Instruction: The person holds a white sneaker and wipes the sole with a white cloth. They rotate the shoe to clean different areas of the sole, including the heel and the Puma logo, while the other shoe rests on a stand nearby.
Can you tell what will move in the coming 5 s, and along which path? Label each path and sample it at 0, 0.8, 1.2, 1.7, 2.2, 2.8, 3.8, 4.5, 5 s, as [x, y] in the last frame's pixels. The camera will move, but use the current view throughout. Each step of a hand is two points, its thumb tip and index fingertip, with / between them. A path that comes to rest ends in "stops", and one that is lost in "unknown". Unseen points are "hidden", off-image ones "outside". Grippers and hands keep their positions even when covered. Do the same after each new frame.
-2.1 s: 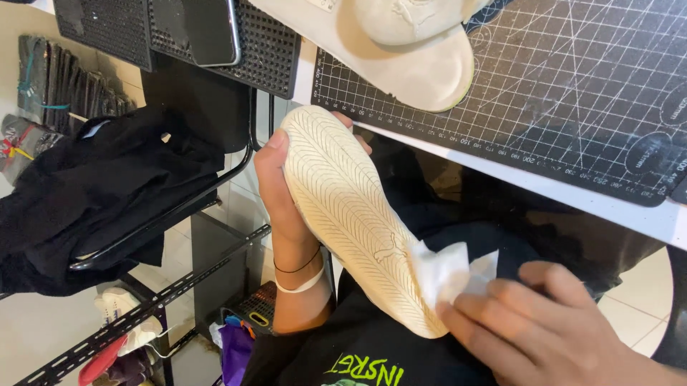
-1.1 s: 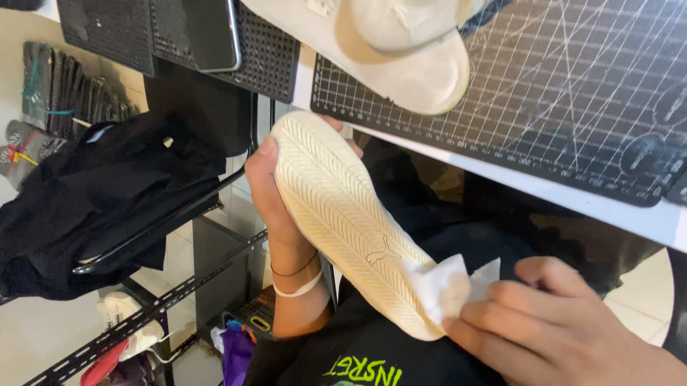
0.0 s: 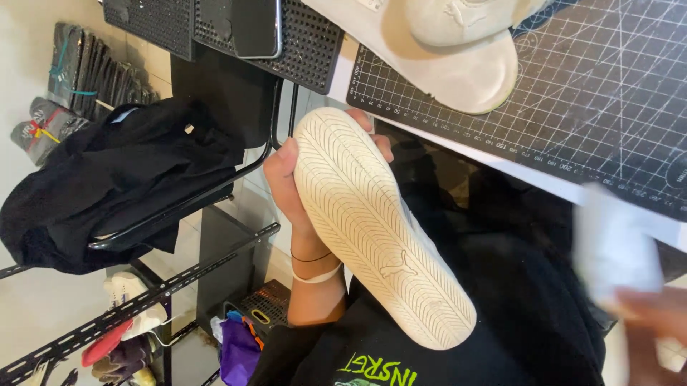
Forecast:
white wiping cloth: [616, 249] [460, 269] [463, 258] [468, 262] [468, 259] [474, 266] [464, 264] [475, 279] [460, 265]
left hand: [295, 144]/[368, 130] [300, 151]/[367, 135] [300, 149]/[366, 130] [302, 144]/[370, 128] [308, 141]/[380, 127] [306, 149]/[371, 128] [315, 140]/[381, 126] stops
right hand: [615, 342]/[610, 267] [468, 322]/[445, 294] [478, 314]/[471, 292] [487, 290]/[478, 277] [470, 306]/[462, 285] [462, 333]/[458, 287] [471, 312]/[458, 294] [489, 339]/[469, 303] [475, 322]/[454, 297]

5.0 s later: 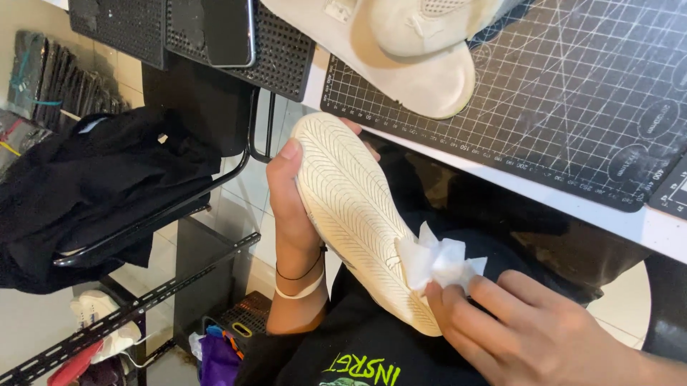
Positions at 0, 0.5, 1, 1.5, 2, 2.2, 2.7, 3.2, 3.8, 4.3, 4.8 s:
white sneaker with cream sole: [362, 223] [366, 221] [358, 223] [357, 222] [353, 219] [346, 220] [349, 220] [373, 225] [364, 221] [362, 217] [375, 217]
white wiping cloth: [437, 262] [459, 294] [492, 230] [442, 259] [448, 261] [446, 264] [445, 282] [459, 249] [455, 257] [454, 277] [452, 247]
left hand: [295, 143]/[357, 132] [302, 143]/[362, 132] [288, 146]/[348, 136] [287, 148]/[348, 137] [285, 153]/[346, 137] [276, 161]/[336, 139] [282, 163]/[340, 140] [293, 157]/[354, 138] [292, 158]/[352, 135] [298, 153]/[355, 135] [301, 153]/[361, 136]
right hand: [452, 314]/[432, 292] [465, 347]/[471, 332] [527, 273]/[510, 256] [466, 310]/[445, 284] [444, 325]/[437, 284] [434, 329]/[437, 290] [472, 312]/[437, 302] [477, 297]/[468, 279] [457, 304]/[449, 281] [459, 329]/[449, 298] [457, 291]/[453, 277]

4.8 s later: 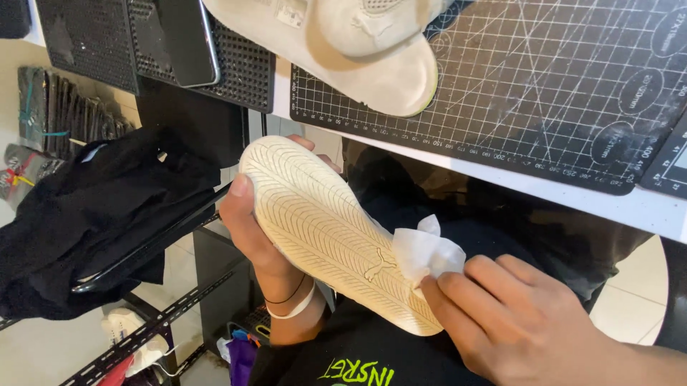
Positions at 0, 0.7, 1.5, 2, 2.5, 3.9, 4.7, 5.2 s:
white sneaker with cream sole: [334, 234] [330, 236] [346, 231] [334, 233] [317, 239] [323, 239] [339, 237] [328, 240]
white wiping cloth: [427, 252] [434, 273] [441, 261] [442, 264] [438, 280] [445, 286] [447, 268] [448, 291]
left hand: [243, 180]/[314, 150] [248, 185]/[315, 151] [253, 172]/[321, 148] [246, 181]/[314, 149] [233, 191]/[300, 156] [235, 197]/[300, 158] [248, 185]/[311, 158] [241, 197]/[305, 163]
right hand: [435, 298]/[430, 283] [425, 338]/[426, 301] [455, 311]/[448, 293] [443, 314]/[442, 293] [438, 336]/[432, 310] [462, 323]/[434, 307] [455, 315]/[449, 301] [446, 341]/[440, 321]

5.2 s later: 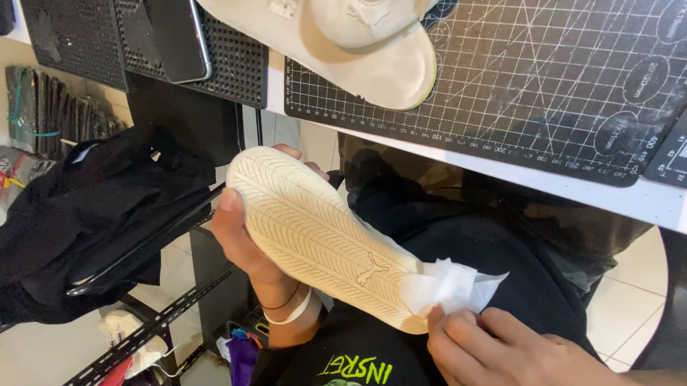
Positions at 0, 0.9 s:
white wiping cloth: [449, 287] [450, 271]
right hand: [448, 338]/[441, 318] [444, 328]/[442, 299]

